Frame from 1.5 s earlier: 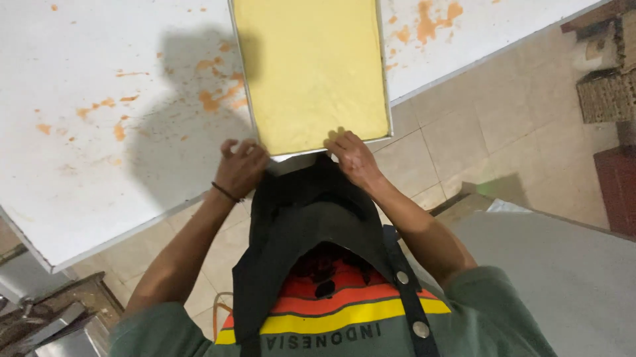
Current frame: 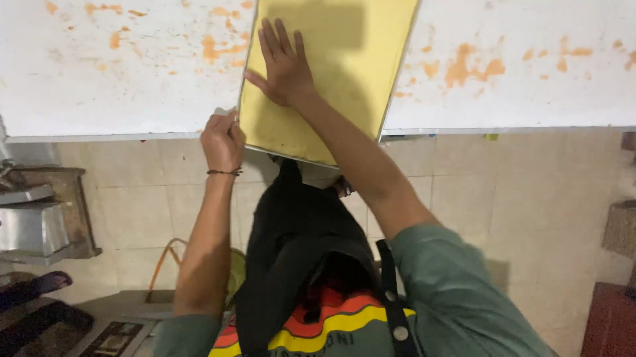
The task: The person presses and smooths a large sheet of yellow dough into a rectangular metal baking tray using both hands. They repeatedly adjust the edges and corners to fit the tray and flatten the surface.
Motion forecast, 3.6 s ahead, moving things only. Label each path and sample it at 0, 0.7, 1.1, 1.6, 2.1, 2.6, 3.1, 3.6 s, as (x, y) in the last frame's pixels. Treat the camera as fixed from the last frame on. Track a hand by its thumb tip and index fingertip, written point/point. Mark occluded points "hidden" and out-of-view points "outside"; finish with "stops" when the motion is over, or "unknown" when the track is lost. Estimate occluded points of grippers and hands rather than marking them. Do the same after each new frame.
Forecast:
rectangular metal baking tray with yellow dough: (331, 64) (287, 50) (288, 44) (307, 45) (300, 56) (302, 71) (364, 96) (416, 98)
left hand: (230, 125)/(236, 113) (214, 117)/(216, 104) (214, 117)/(215, 104) (218, 120)/(221, 105) (219, 121)/(222, 109) (226, 119)/(228, 108) (339, 166)/(337, 157) (334, 173)/(338, 168)
right hand: (248, 70)/(261, 34) outside outside outside outside (326, 109)/(342, 81) (388, 179)/(387, 181) (470, 170)/(466, 171)

